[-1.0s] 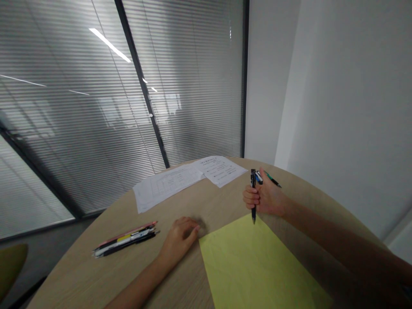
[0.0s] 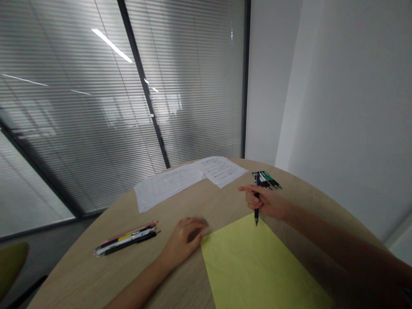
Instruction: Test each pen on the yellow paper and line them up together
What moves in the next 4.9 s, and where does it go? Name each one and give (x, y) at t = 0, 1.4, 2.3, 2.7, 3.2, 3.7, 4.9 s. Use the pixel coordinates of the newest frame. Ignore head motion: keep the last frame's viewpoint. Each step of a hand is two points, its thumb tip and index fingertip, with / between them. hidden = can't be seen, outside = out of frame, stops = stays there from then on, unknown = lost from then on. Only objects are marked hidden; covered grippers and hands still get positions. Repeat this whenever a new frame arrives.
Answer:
black click pen: (257, 203) (246, 215) (243, 217) (244, 217) (244, 214) (250, 195) (258, 191)
left hand: (205, 233)/(208, 228) (221, 272)/(221, 229) (220, 273)/(219, 235) unknown
right hand: (245, 185)/(241, 191) (221, 224)/(227, 226) (224, 228)/(230, 231) (224, 225)/(230, 229) (226, 228)/(231, 230) (239, 188)/(240, 203) (255, 166)/(261, 183)

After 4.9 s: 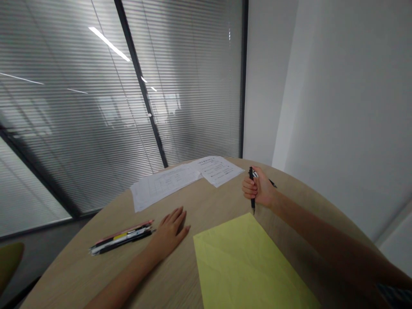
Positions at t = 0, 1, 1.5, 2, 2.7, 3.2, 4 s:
black click pen: (252, 190) (253, 176) (264, 173) (251, 180) stops
right hand: (251, 166)/(255, 183) (249, 173)/(249, 171) (262, 176)/(260, 173) (256, 182)/(252, 176) (249, 181)/(251, 182) (254, 188)/(255, 189) (255, 187)/(256, 189)

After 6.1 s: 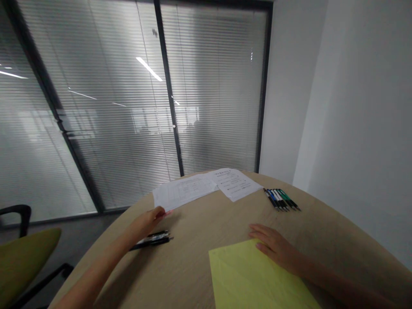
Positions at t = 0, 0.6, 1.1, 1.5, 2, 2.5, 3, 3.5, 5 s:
pink pen: hidden (184, 234) (178, 241) (179, 238) (199, 244) (181, 241) (178, 239) (177, 240) (265, 224)
right hand: (257, 246)/(249, 237) (256, 246)/(249, 236) (257, 246)/(249, 236) (257, 245)/(250, 237) (249, 248)/(241, 241) (263, 223)/(258, 222) (263, 225)/(258, 223) (263, 225)/(258, 223) (239, 231)/(243, 232)

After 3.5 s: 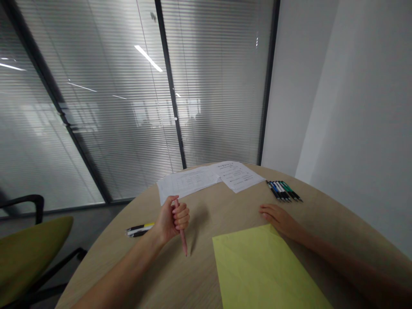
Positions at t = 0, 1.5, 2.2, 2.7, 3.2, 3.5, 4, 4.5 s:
pink pen: (182, 227) (266, 213) (259, 224) (259, 225) (258, 225) (258, 225) (259, 226) (268, 213)
left hand: (181, 196)/(172, 213) (227, 240)/(229, 219) (240, 308)/(252, 273) outside/(250, 274) outside/(250, 274) outside/(251, 274) outside/(250, 274) outside/(250, 273)
right hand: (264, 215)/(258, 213) (241, 219)/(245, 220) (240, 227)/(245, 231) (240, 227)/(245, 232) (241, 228)/(246, 232) (241, 229)/(246, 233) (242, 228)/(246, 232) (245, 212)/(250, 216)

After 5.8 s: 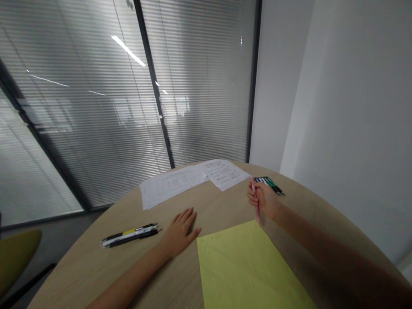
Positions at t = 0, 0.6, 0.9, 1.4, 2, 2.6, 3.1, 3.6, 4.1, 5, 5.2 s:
pink pen: (256, 201) (262, 199) (259, 203) (232, 219) (217, 212) stops
left hand: (199, 229)/(197, 214) (199, 229)/(197, 214) (199, 229)/(198, 214) (209, 229)/(212, 213) (203, 219)/(200, 221) (206, 221)/(205, 222) (204, 216)/(204, 226) (198, 211)/(195, 229) stops
right hand: (251, 182)/(252, 187) (261, 174)/(267, 190) (252, 178)/(252, 188) (232, 222)/(228, 219) (236, 205)/(241, 215) (238, 202)/(243, 213) (238, 203)/(242, 214) (235, 207)/(236, 208) (236, 207)/(241, 219) (236, 209)/(237, 214) (235, 210)/(236, 212)

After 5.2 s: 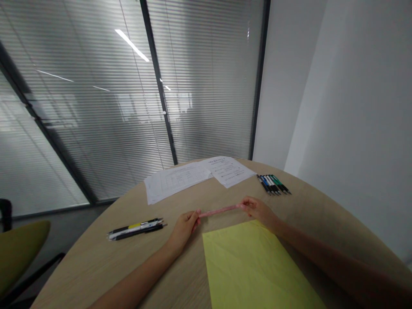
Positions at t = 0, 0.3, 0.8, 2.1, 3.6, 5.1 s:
pink pen: (221, 210) (220, 210) (221, 212) (212, 209) stops
left hand: (201, 209)/(199, 225) (202, 209)/(198, 225) (202, 210)/(197, 226) (196, 207)/(194, 223) stops
right hand: (239, 206)/(241, 208) (240, 206)/(241, 207) (242, 204)/(245, 214) (248, 197)/(247, 200) (252, 194)/(251, 198) (249, 197)/(248, 199)

